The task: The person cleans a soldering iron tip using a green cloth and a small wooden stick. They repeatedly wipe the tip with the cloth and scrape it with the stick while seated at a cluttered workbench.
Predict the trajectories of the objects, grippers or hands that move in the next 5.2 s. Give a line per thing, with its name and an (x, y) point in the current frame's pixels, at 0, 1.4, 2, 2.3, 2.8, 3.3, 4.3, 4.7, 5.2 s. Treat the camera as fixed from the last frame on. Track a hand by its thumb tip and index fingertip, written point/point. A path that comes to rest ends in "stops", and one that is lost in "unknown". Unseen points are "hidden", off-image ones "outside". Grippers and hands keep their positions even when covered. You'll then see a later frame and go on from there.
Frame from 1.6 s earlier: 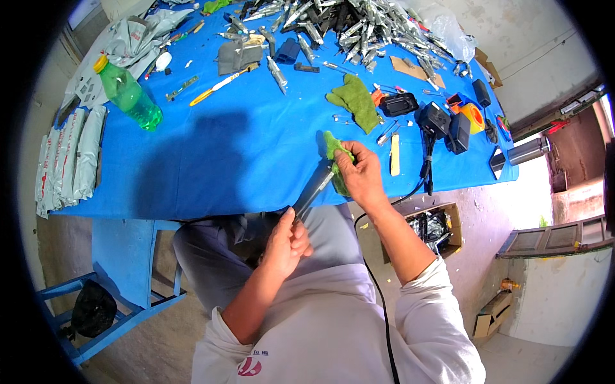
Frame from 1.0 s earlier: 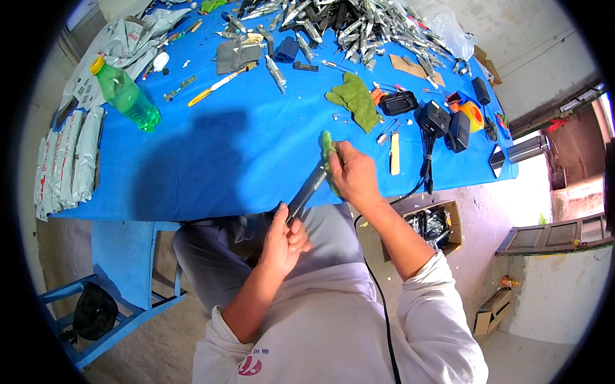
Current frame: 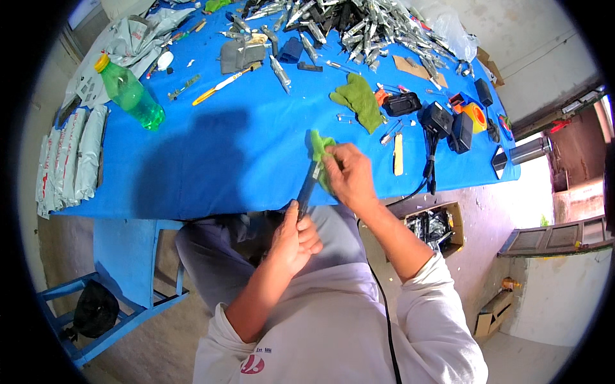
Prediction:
dark gray soldering iron: (307, 196) (310, 201) (317, 209) (317, 219) (320, 235) (341, 232) (355, 229) (311, 207) (311, 200)
bright green cloth: (322, 156) (335, 166) (332, 163) (333, 174) (343, 199) (427, 184) (404, 179) (365, 163) (336, 169)
left hand: (291, 202)/(297, 229) (294, 208)/(298, 237) (301, 216)/(304, 248) (301, 223)/(306, 256) (301, 239)/(305, 270) (302, 251)/(301, 283) (333, 251)/(322, 279) (298, 219)/(296, 247) (300, 208)/(302, 236)
right hand: (325, 161)/(327, 155) (342, 150)/(338, 148) (335, 142)/(322, 149) (350, 145)/(324, 159) (369, 172)/(341, 190) (448, 176)/(421, 176) (420, 172)/(396, 175) (373, 175)/(374, 159) (324, 187)/(325, 179)

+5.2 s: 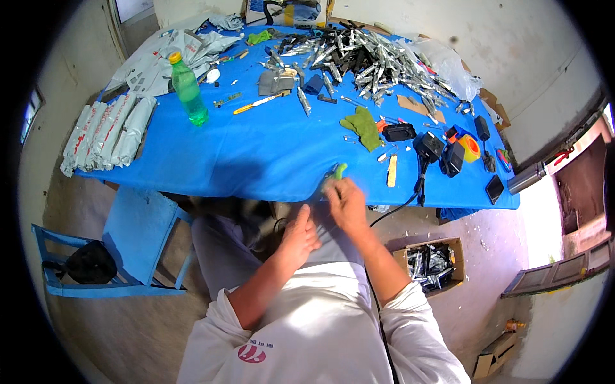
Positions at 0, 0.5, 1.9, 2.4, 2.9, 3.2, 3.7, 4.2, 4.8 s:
bright green cloth: (337, 176) (322, 183) (336, 170) (338, 165) (335, 169) (326, 186) (326, 191) (317, 186) (349, 165)
left hand: (305, 205)/(303, 229) (303, 204)/(302, 228) (320, 215)/(311, 227) (321, 219)/(313, 230) (323, 218)/(312, 227) (324, 222)/(312, 229) (320, 215)/(316, 227) (306, 213)/(302, 234) (301, 212)/(299, 235)
right hand: (326, 188)/(328, 184) (317, 199)/(319, 197) (334, 178)/(335, 172) (338, 169)/(340, 166) (333, 174)/(335, 172) (327, 196)/(328, 193) (330, 194)/(331, 190) (323, 185)/(324, 182) (374, 152)/(378, 147)

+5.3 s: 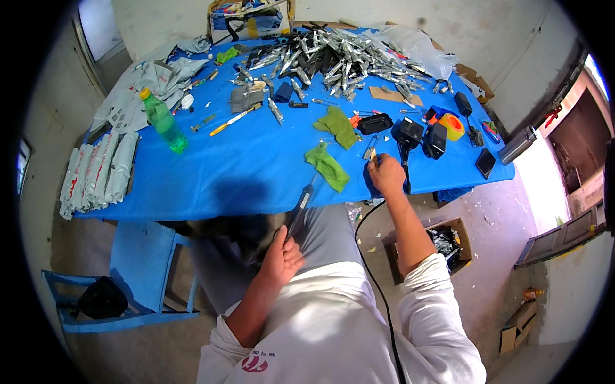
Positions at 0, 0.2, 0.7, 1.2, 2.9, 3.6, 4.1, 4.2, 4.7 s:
dark gray soldering iron: (299, 210) (297, 213) (296, 210) (279, 183) stops
small pale wooden stick scraper: (374, 159) (384, 161) (318, 206) (281, 179) (297, 163) (294, 165) stops
left hand: (282, 226)/(283, 250) (278, 230)/(281, 254) (280, 225)/(283, 250) (268, 201)/(276, 226) (275, 194)/(286, 216) (271, 196)/(284, 219) stops
right hand: (372, 163)/(380, 162) (381, 165)/(387, 166) (319, 201)/(318, 203) (276, 185)/(280, 190) (301, 168)/(303, 165) (300, 169)/(302, 170) stops

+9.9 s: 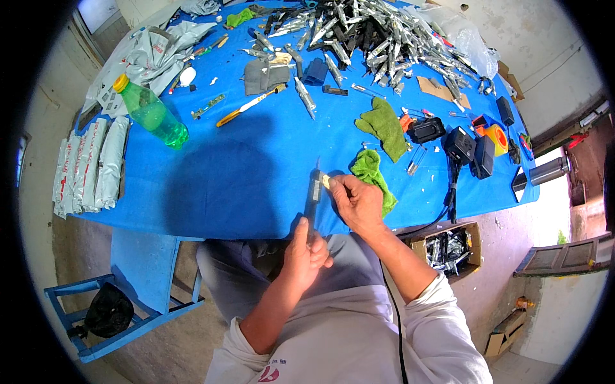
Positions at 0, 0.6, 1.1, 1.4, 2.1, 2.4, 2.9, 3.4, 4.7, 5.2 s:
small pale wooden stick scraper: (328, 183) (329, 187) (328, 194) (328, 195) (329, 205) (330, 204) (332, 189) (331, 187) (330, 188) (329, 192)
right hand: (334, 182)/(335, 185) (335, 186)/(337, 188) (334, 193)/(335, 195) (334, 195)/(336, 197) (334, 207)/(337, 205) (338, 203)/(338, 203) (338, 188)/(339, 188) (337, 187)/(338, 188) (334, 188)/(337, 189) (335, 192)/(336, 194)

